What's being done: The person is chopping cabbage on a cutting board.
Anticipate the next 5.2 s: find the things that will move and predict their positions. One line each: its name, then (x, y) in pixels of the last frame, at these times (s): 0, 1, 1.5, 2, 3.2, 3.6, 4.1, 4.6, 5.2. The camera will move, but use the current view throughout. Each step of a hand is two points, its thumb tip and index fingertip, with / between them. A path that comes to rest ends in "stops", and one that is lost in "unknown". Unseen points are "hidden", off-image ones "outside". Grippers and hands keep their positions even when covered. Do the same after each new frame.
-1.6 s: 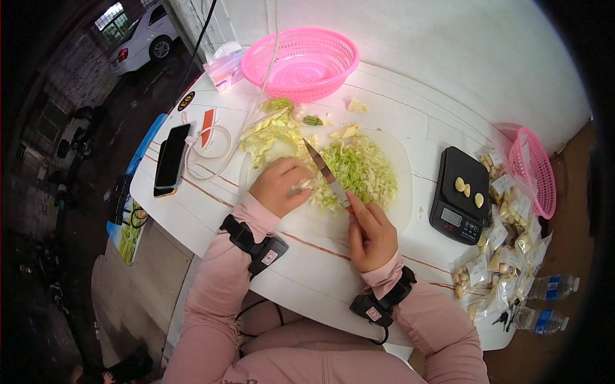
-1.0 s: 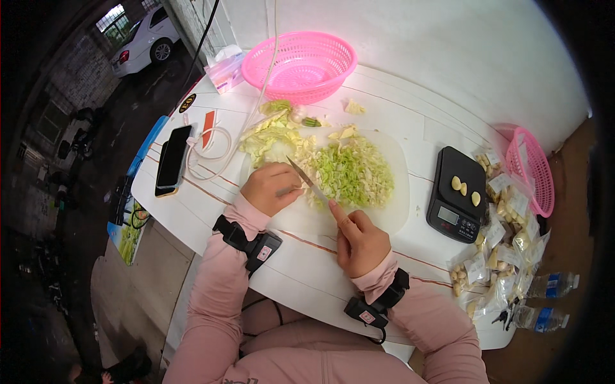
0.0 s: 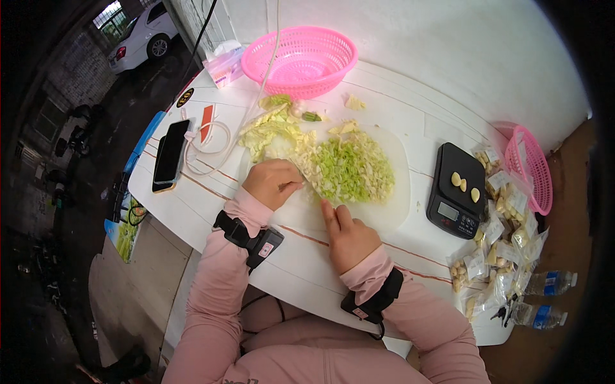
knife with red handle: (313, 189) (313, 191) (310, 192) (315, 183) (321, 174) (320, 175) (318, 175) stops
left hand: (299, 185)/(298, 181) (296, 185)/(296, 180) (297, 189)/(297, 185) (293, 175)/(293, 170) (306, 185)/(322, 161) (305, 175)/(307, 148) (299, 170)/(298, 141) (296, 169)/(293, 137) (291, 167)/(284, 130)
right hand: (335, 232)/(329, 202) (339, 231)/(326, 199) (333, 235)/(321, 201) (337, 221)/(331, 193) (344, 213)/(343, 188) (344, 213)/(343, 188) (343, 214)/(342, 191) stops

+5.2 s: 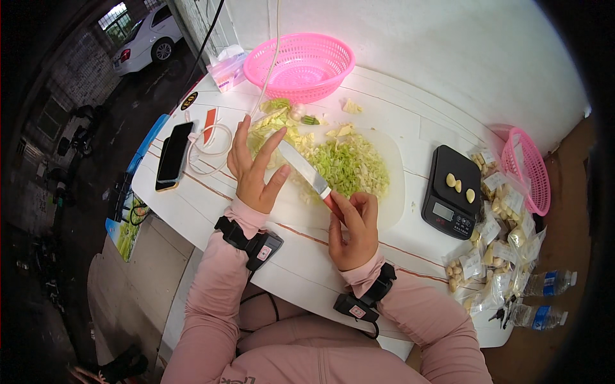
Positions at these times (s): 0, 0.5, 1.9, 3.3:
white garlic bulb: (277, 149) (277, 149) (277, 149) (244, 142)
left hand: (289, 167)/(283, 132) (279, 162)/(269, 126) (282, 171)/(285, 161) (248, 146)/(236, 135)

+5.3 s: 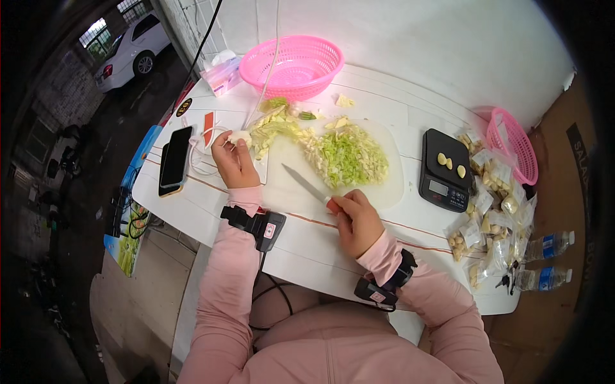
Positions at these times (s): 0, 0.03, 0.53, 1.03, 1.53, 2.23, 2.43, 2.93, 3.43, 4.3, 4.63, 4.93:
knife with red handle: (315, 191) (320, 188) (309, 199) (336, 188) (347, 183) (368, 151) (363, 154) (339, 175) (336, 166) (347, 150) stops
white garlic bulb: (240, 139) (240, 140) (239, 140) (242, 139) (241, 140) (246, 140) (246, 141) (257, 141) (264, 143) (279, 145) stops
left hand: (240, 142)/(230, 133) (240, 142)/(229, 133) (240, 141)/(229, 133) (243, 141)/(233, 132) (241, 142)/(231, 134) (245, 142)/(236, 134) (247, 142)/(239, 133) (256, 143)/(247, 134) (268, 148)/(259, 137) (293, 168)/(299, 160) (296, 168)/(295, 166) (293, 162)/(293, 161)
right hand: (343, 214)/(334, 200) (344, 213)/(335, 200) (341, 221)/(331, 209) (372, 196)/(360, 188) (381, 190)/(370, 182) (396, 168)/(388, 158) (392, 169)/(385, 158) (366, 186)/(362, 177) (362, 184)/(358, 176) (371, 173)/(369, 163) stops

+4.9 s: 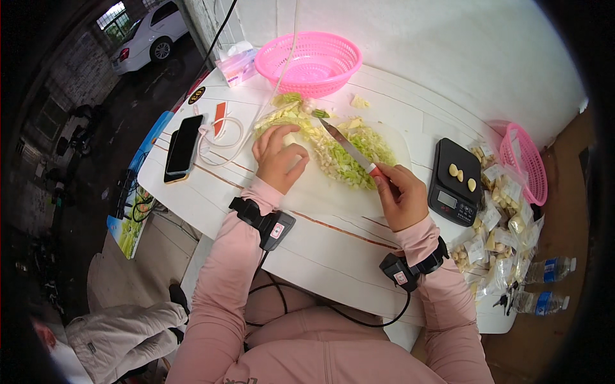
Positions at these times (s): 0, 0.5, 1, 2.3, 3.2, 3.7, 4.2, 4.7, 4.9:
knife with red handle: (357, 156) (355, 157) (355, 157) (332, 187) stops
left hand: (303, 159)/(302, 158) (303, 164)/(302, 161) (307, 175)/(306, 167) (306, 170)/(302, 167) (303, 171)/(299, 169) stops
right hand: (379, 180)/(378, 169) (378, 180)/(377, 171) (379, 181)/(377, 172) (357, 222)/(349, 194) (356, 220)/(347, 193) (353, 224)/(346, 197) (355, 215)/(348, 194) (350, 223)/(343, 198) (352, 218)/(346, 194)

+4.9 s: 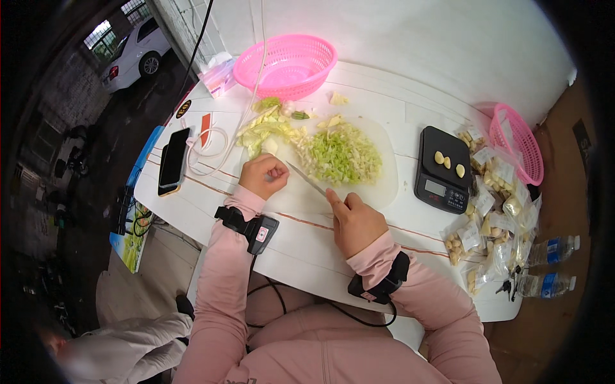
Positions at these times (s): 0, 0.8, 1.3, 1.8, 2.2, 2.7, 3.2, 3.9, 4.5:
knife with red handle: (316, 186) (314, 189) (313, 187) (317, 178) (321, 172) (323, 168) (321, 183) (314, 187) (307, 196)
left hand: (285, 174)/(283, 172) (284, 175)/(283, 173) (283, 175)/(282, 172) (295, 174)/(288, 173) (294, 173)/(293, 169) (301, 166)/(297, 163) (255, 155)/(261, 150) (251, 151)/(255, 144) (283, 167)/(288, 158)
right hand: (339, 215)/(331, 191) (338, 215)/(329, 194) (337, 214)/(328, 191) (340, 198)/(335, 183) (344, 201)/(339, 178) (348, 193)/(341, 171) (340, 202)/(331, 191) (336, 210)/(333, 198) (331, 214)/(327, 202)

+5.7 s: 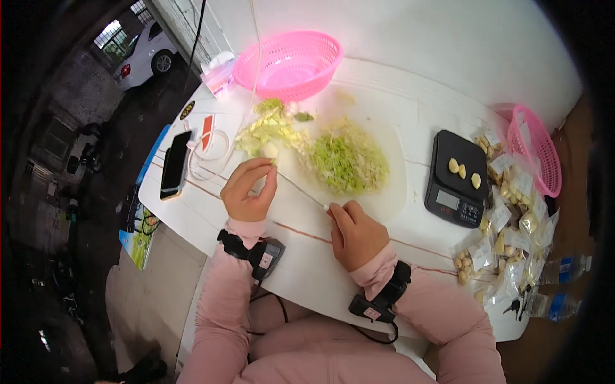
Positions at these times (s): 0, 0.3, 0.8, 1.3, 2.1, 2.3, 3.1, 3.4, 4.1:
knife with red handle: (313, 199) (322, 182) (319, 191) (315, 195) (318, 196) (317, 194) (317, 197) stops
left hand: (273, 175)/(272, 170) (287, 186)/(290, 180) (286, 186)/(284, 178) (284, 182)/(283, 178) (284, 183)/(283, 179) (286, 181)/(285, 177) (285, 182)/(282, 178) stops
right hand: (336, 226)/(334, 207) (345, 213)/(345, 196) (342, 218)/(340, 202) (338, 224)/(332, 206) (345, 226)/(337, 203) (343, 223)/(336, 202) (340, 222)/(336, 206) (338, 230)/(332, 211) (333, 227)/(333, 214)

